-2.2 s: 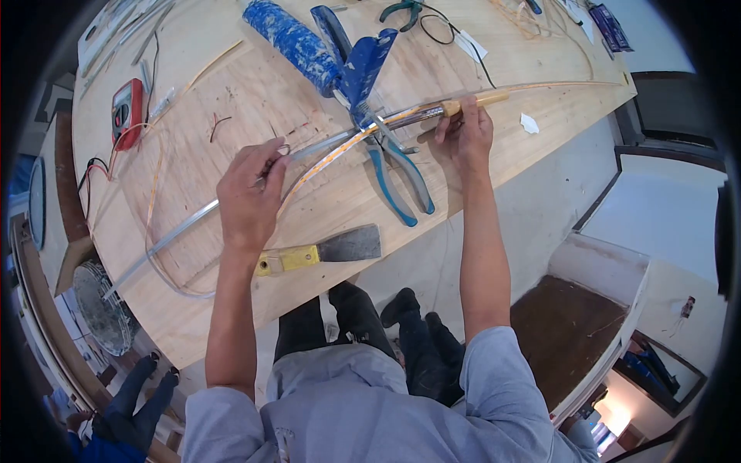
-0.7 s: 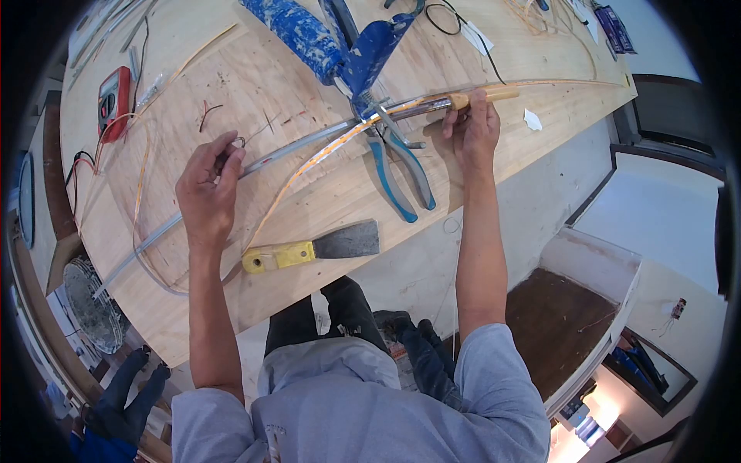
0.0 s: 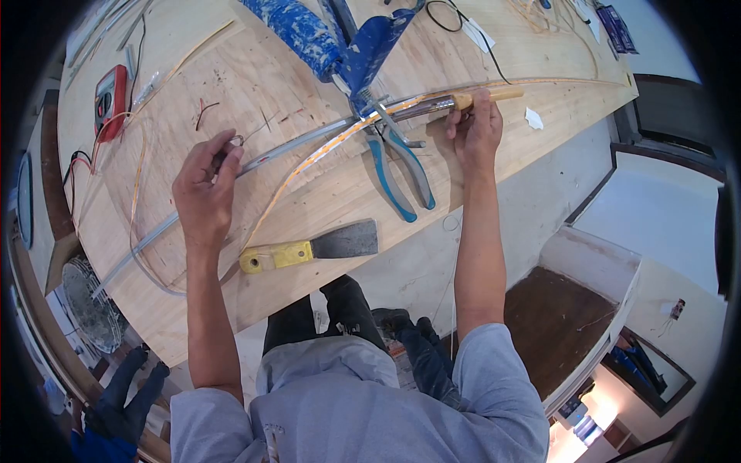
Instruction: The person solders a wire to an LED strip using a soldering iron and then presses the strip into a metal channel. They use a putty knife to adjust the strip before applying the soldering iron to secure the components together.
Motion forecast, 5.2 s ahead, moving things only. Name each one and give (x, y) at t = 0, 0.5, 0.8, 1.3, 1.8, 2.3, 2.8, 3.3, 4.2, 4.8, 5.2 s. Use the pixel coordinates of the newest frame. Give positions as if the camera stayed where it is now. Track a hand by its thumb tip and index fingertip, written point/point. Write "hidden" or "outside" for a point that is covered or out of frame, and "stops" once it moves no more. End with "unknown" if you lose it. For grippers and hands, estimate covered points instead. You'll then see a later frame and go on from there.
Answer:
small coil of solder wire: (236, 141) (237, 141) (237, 141) (238, 142) (237, 140) (236, 139) (262, 154) (348, 151) (340, 150) (335, 150) (320, 151)
left hand: (236, 151)/(231, 133) (237, 152)/(232, 134) (237, 152)/(232, 133) (237, 151)/(232, 133) (237, 151)/(232, 132) (236, 150)/(231, 131) (259, 168)/(255, 144) (335, 169)/(341, 151) (333, 165)/(338, 147) (322, 166)/(328, 150) (313, 164)/(318, 149)
right hand: (487, 90)/(463, 99) (486, 90)/(463, 99) (487, 90)/(465, 98) (486, 91)/(463, 99) (487, 91)/(464, 97) (491, 93)/(470, 94) (494, 94)/(474, 96) (499, 97)/(478, 97) (495, 94)/(473, 99) (492, 93)/(471, 98) (487, 93)/(464, 98)

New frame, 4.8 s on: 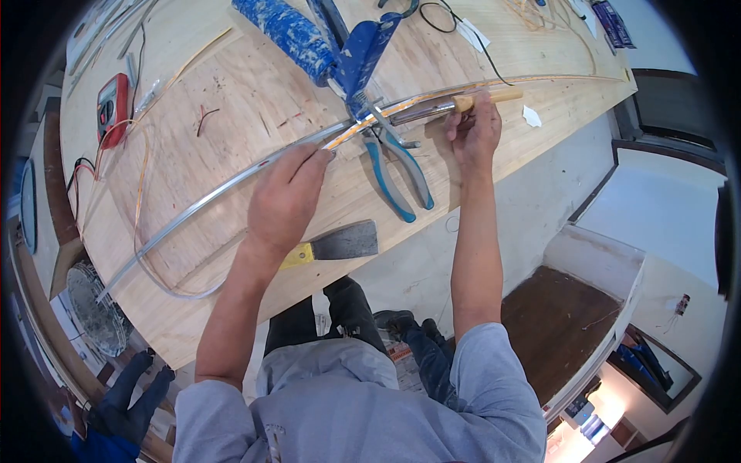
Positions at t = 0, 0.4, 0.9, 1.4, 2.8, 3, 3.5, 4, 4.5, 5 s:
small coil of solder wire: (332, 153) (318, 154) (334, 145) (333, 144) (331, 143) (327, 145) (331, 142) (266, 124) (218, 114) (217, 116)
left hand: (321, 168)/(325, 153) (311, 167)/(316, 152) (322, 159)/(326, 145) (320, 156)/(324, 143) (319, 156)/(323, 143) (315, 156)/(318, 144) (319, 154)/(322, 140) (251, 147)/(252, 135) (214, 124)/(213, 119) (213, 125)/(213, 121)

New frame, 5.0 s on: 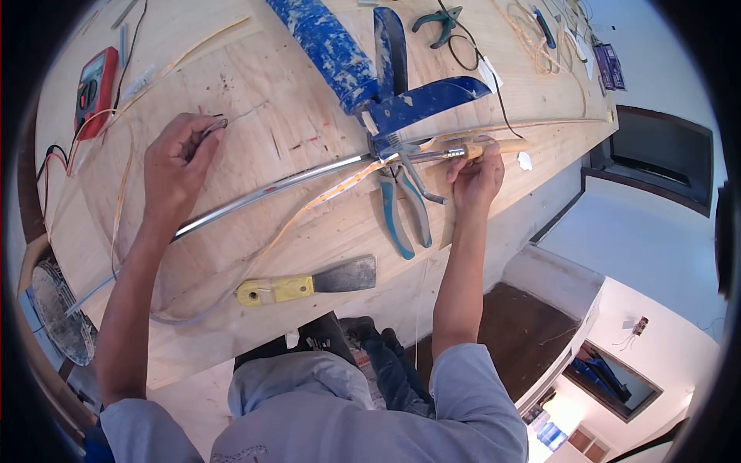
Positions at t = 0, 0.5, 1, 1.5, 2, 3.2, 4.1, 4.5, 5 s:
small coil of solder wire: (220, 124) (220, 122) (219, 123) (220, 122) (219, 121) (220, 122) (219, 121) (372, 214) (367, 199)
left hand: (214, 134)/(214, 128) (216, 134)/(216, 128) (215, 134)/(214, 128) (216, 134)/(216, 128) (215, 134)/(215, 128) (216, 133)/(216, 128) (214, 134)/(212, 128) (364, 226)/(365, 217) (360, 209)/(364, 201)
right hand: (499, 146)/(474, 141) (499, 146)/(474, 141) (505, 147)/(478, 140) (502, 146)/(477, 141) (505, 147)/(480, 140) (501, 149)/(477, 141) (508, 149)/(486, 141) stops

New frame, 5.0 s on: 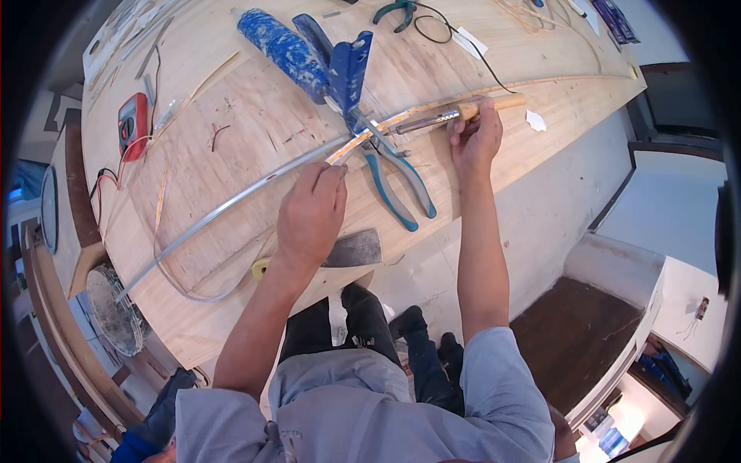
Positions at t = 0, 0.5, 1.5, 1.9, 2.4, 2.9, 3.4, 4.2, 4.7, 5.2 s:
small coil of solder wire: (344, 169) (259, 151) (333, 163) (332, 163) (332, 164) (330, 164) (332, 160) (333, 161) (332, 162) (241, 146)
left hand: (339, 179)/(340, 171) (260, 164)/(259, 156) (328, 174)/(328, 165) (326, 172)/(325, 163) (327, 174)/(325, 165) (324, 173)/(322, 163) (327, 173)/(326, 162) (331, 169)/(330, 156) (328, 171)/(327, 159) (242, 151)/(239, 146)
right hand: (491, 98)/(471, 99) (478, 98)/(459, 101) (484, 100)/(465, 102) (482, 98)/(463, 101) stops

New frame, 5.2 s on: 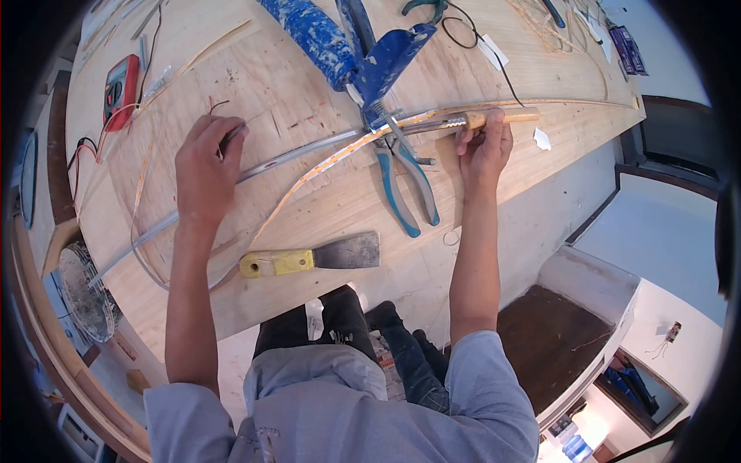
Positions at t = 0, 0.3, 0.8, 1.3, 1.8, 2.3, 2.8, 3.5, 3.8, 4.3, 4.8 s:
wooden-handled soldering iron: (470, 120) (474, 120) (470, 118) (471, 118) (483, 120) (487, 118) (484, 119) (480, 122) (479, 122) (475, 122) (472, 119)
small coil of solder wire: (242, 126) (240, 128) (238, 129) (237, 129) (237, 127) (331, 151) (320, 140) stops
left hand: (242, 132)/(239, 125) (240, 134)/(237, 129) (240, 133)/(236, 131) (240, 132)/(236, 130) (239, 133)/(234, 131) (321, 172)/(328, 155) (337, 162)/(331, 147) stops
right hand: (501, 111)/(480, 113) (502, 112)/(482, 113) (498, 109)/(478, 112) (500, 110)/(479, 112) (511, 113)/(490, 111) (514, 115)/(495, 116) (514, 112)/(494, 117) (510, 112)/(490, 115) (511, 112)/(490, 115) (505, 111)/(483, 115) (502, 111)/(481, 113)

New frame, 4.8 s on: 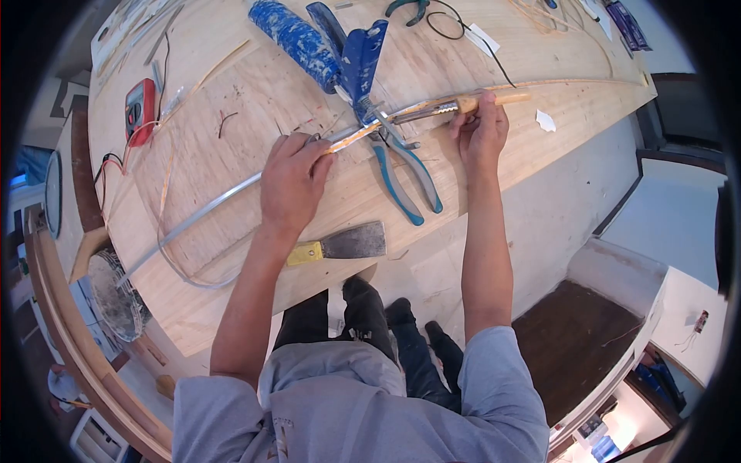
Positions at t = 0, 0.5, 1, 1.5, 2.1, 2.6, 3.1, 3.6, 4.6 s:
small coil of solder wire: (315, 137) (312, 138) (337, 167) (341, 148) (339, 150) (342, 146) stops
left hand: (329, 159)/(326, 143) (329, 159)/(326, 145) (344, 173)/(341, 159) (344, 153)/(339, 146) (343, 153)/(338, 144) (344, 151)/(339, 141) stops

